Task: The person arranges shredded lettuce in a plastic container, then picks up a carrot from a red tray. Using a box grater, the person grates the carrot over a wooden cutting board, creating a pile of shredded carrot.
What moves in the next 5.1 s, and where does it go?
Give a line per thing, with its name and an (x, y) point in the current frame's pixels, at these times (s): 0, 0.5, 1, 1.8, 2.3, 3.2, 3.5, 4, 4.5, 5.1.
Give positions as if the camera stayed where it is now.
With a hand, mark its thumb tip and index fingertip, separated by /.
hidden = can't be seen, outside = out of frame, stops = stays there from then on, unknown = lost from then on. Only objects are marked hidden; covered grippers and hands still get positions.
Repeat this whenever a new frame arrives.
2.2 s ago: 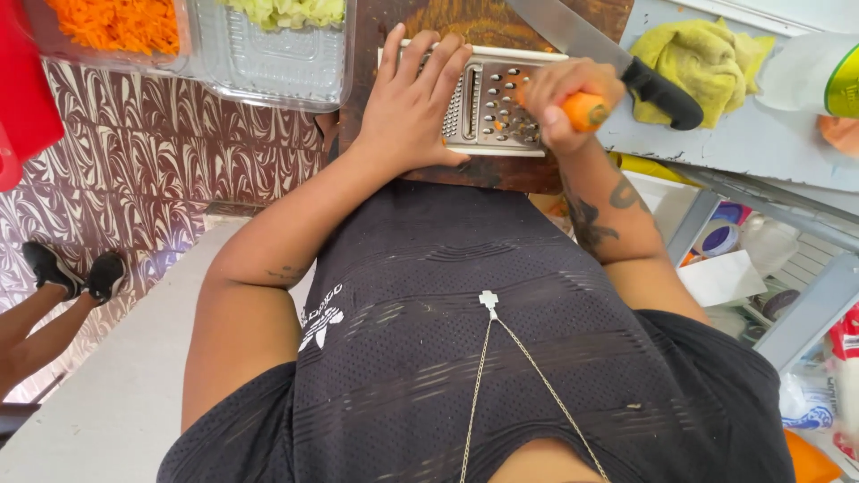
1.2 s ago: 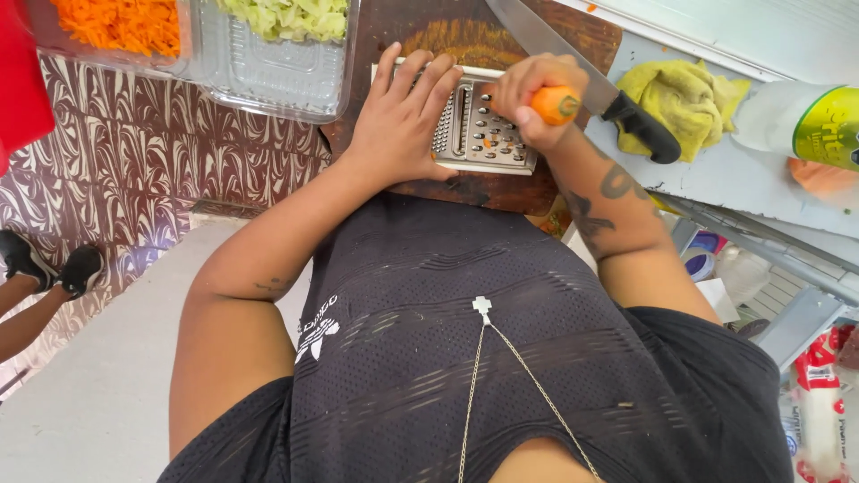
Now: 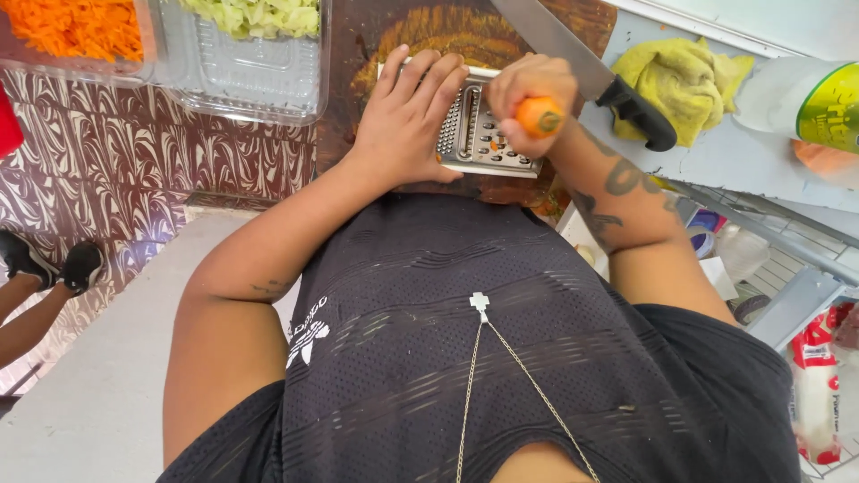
metal grater with white rim: (463, 119) (461, 116) (463, 113) (463, 113) (463, 119) (460, 113) (457, 114) (456, 122) (446, 112) (450, 115)
peeled carrot: (536, 113) (553, 112) (558, 119) (508, 120) (555, 130) (550, 134) (541, 150) (451, 168) (538, 114) (563, 105)
left hand: (459, 175)/(461, 66) (459, 171)/(464, 65) (461, 173)/(465, 62) (460, 171)/(459, 64) (457, 170)/(459, 62) (453, 169)/(451, 62) (451, 167)/(449, 62) (445, 141)/(446, 69) (446, 163)/(446, 56) (447, 163)/(446, 63)
right hand: (503, 118)/(516, 120) (518, 113)/(528, 121) (521, 119)/(531, 127) (484, 128)/(501, 129) (516, 125)/(530, 128) (502, 140)/(515, 146) (495, 152)/(506, 158) (425, 163)/(442, 162) (554, 112)/(562, 114) (541, 92)/(539, 105)

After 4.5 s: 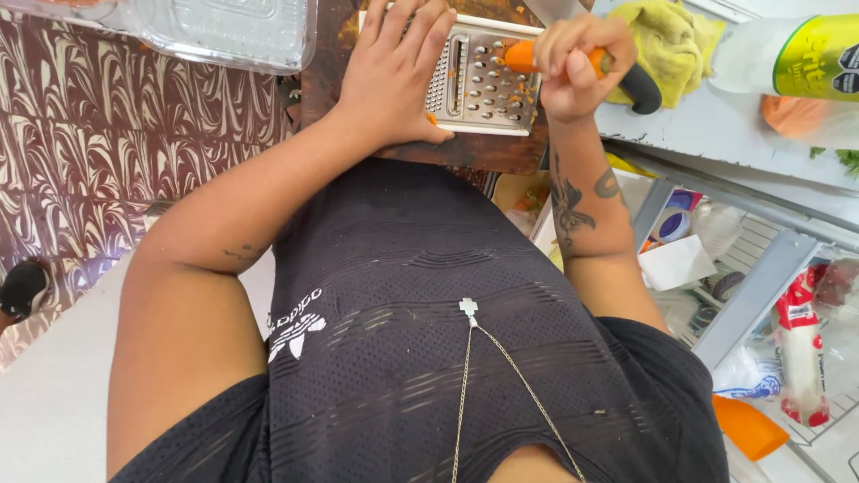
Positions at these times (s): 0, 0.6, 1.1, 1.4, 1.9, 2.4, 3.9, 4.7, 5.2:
peeled carrot: (553, 58) (572, 57) (532, 48) (518, 56) (563, 58) (514, 48) (552, 74) (546, 61) (462, 93)
left hand: (450, 130)/(453, 10) (452, 129)/(454, 15) (452, 136)/(455, 19) (455, 135)/(454, 18) (453, 135)/(456, 17) (452, 134)/(454, 15) (453, 131)/(453, 11) (450, 120)/(425, 34) (443, 115)/(430, 41)
right hand: (571, 52)/(576, 59) (550, 45)/(547, 58) (505, 38)/(516, 52) (491, 43)/(499, 57) (524, 43)/(529, 60) (486, 45)/(498, 56) (526, 66)/(532, 77) (496, 66)/(502, 73) (437, 90)/(450, 99)

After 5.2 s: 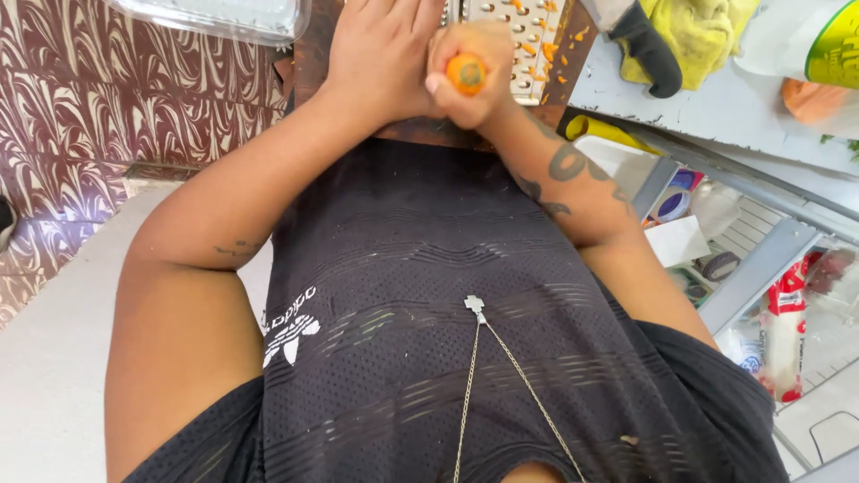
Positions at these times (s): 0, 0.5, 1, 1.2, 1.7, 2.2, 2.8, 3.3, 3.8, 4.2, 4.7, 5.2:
peeled carrot: (466, 72) (567, 73) (502, 58) (553, 66) (554, 56) (512, 69) (489, 56) (518, 42) (501, 40) (541, 31) (502, 16) hidden
left hand: (444, 93)/(432, 9) (453, 108)/outside (452, 104)/outside (453, 106)/outside (448, 101)/outside (453, 94)/(431, 2) (453, 103)/outside (448, 105)/outside (451, 104)/outside (452, 106)/outside (454, 105)/outside (452, 105)/outside
right hand: (439, 69)/(453, 78) (511, 70)/(515, 79) (515, 53)/(490, 57) (556, 48)/(530, 61) (559, 38)/(537, 63) (504, 46)/(489, 71) (483, 45)/(466, 70) (517, 29)/(500, 53) outside/(486, 36) (531, 4)/(514, 34) outside/(495, 25) outside/(488, 22)

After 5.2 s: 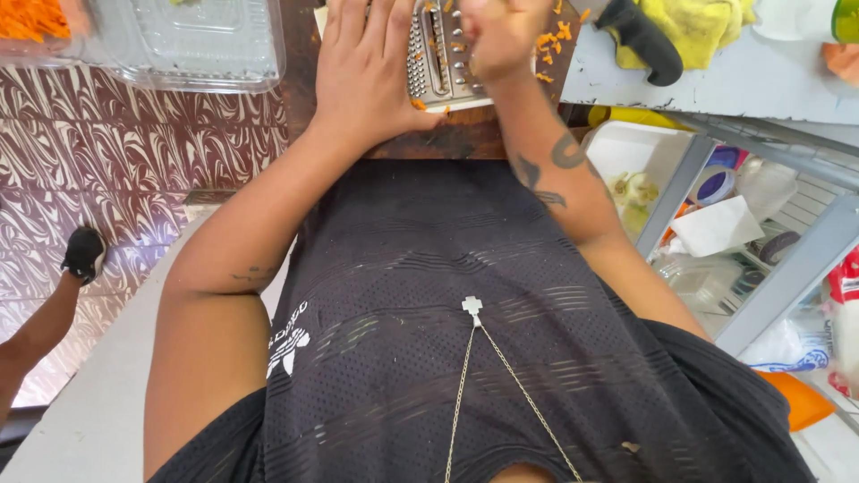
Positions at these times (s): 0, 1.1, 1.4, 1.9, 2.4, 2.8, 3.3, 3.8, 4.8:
metal grater with white rim: (427, 54) (424, 42) (426, 50) (431, 52) (427, 50) (432, 36) (425, 28) (414, 34) (398, 47)
peeled carrot: hidden hidden (506, 48) (488, 78) (526, 65) (565, 43) (582, 36) (469, 100) (471, 73)
left hand: (438, 112)/outside (436, 102)/(396, 2) (439, 102)/(394, 22) (444, 95)/(400, 20) (440, 101)/(401, 8) (443, 98)/outside (417, 130)/outside (378, 120)/outside (363, 144)/(374, 19)
right hand: outside/(463, 26) (502, 9)/(509, 35) (499, 43)/(493, 58) (482, 52)/(478, 73) (504, 58)/(493, 78) (614, 4)/(604, 12) (626, 28)/(610, 31) (451, 111)/(485, 99) (478, 38)/(483, 45)

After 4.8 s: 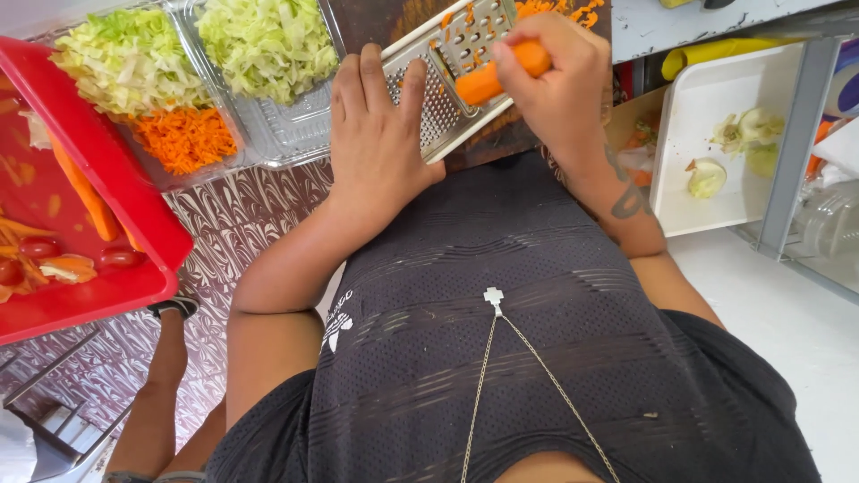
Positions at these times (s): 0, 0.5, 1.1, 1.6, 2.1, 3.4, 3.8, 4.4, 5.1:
metal grater with white rim: (440, 78) (443, 79) (438, 84) (434, 82) (433, 80) (365, 68) (378, 66) (346, 55) (319, 54)
peeled carrot: (503, 72) outside (489, 31) (534, 26) (583, 20) (659, 19) (640, 3) (647, 21) (526, 120)
left hand: (433, 165)/(416, 64) (431, 169)/(411, 64) (429, 172)/(408, 67) (424, 172)/(402, 72) (406, 166)/(377, 107) (373, 154)/(306, 113) (380, 145)/(311, 108) (374, 139)/(284, 102) (339, 140)/(254, 109)
right hand: (500, 43)/(507, 47) outside (480, 24)/(502, 20) unknown

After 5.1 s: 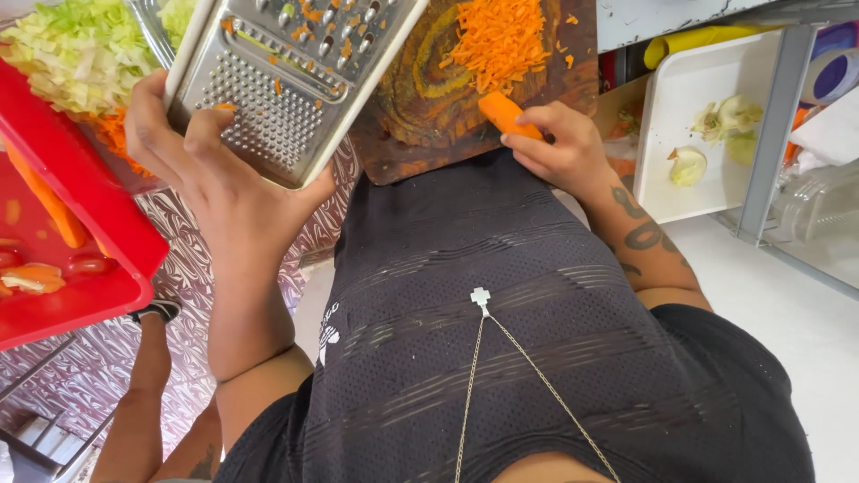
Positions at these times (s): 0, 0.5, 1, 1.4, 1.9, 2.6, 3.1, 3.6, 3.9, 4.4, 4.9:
metal grater with white rim: (295, 56) (286, 65) (290, 63) (283, 67) (293, 64) (303, 56) (329, 82) (430, 142) (448, 142) (477, 97) (475, 86)
peeled carrot: (511, 118) (532, 117) (504, 100) (488, 95) (490, 40) (548, 102) (570, 92) (593, 68) (611, 44) (662, 72) (564, 84)
pile of freshly grated carrot: (501, 38) (501, 38) (502, 28) (503, 23) (498, 21) stops
left hand: (320, 145)/(228, 117) (319, 151)/(225, 129) (331, 142)/(228, 123) (327, 146)/(221, 129) (336, 135)/(226, 121) (333, 141)/(238, 110) (350, 159)/(268, 131) (419, 225)/(378, 180) (430, 212)/(404, 149) (441, 164)/(425, 60) (452, 155)/(422, 47)
right hand: (511, 138)/(510, 134) (536, 129)/(524, 135) (507, 118)/(498, 118) (489, 114)/(486, 114) (497, 62)/(479, 52) (548, 113)/(542, 127) (575, 106)/(568, 118) (602, 81)/(593, 99) (620, 59)/(610, 71) (657, 91)/(686, 70) (574, 80)/(576, 75)

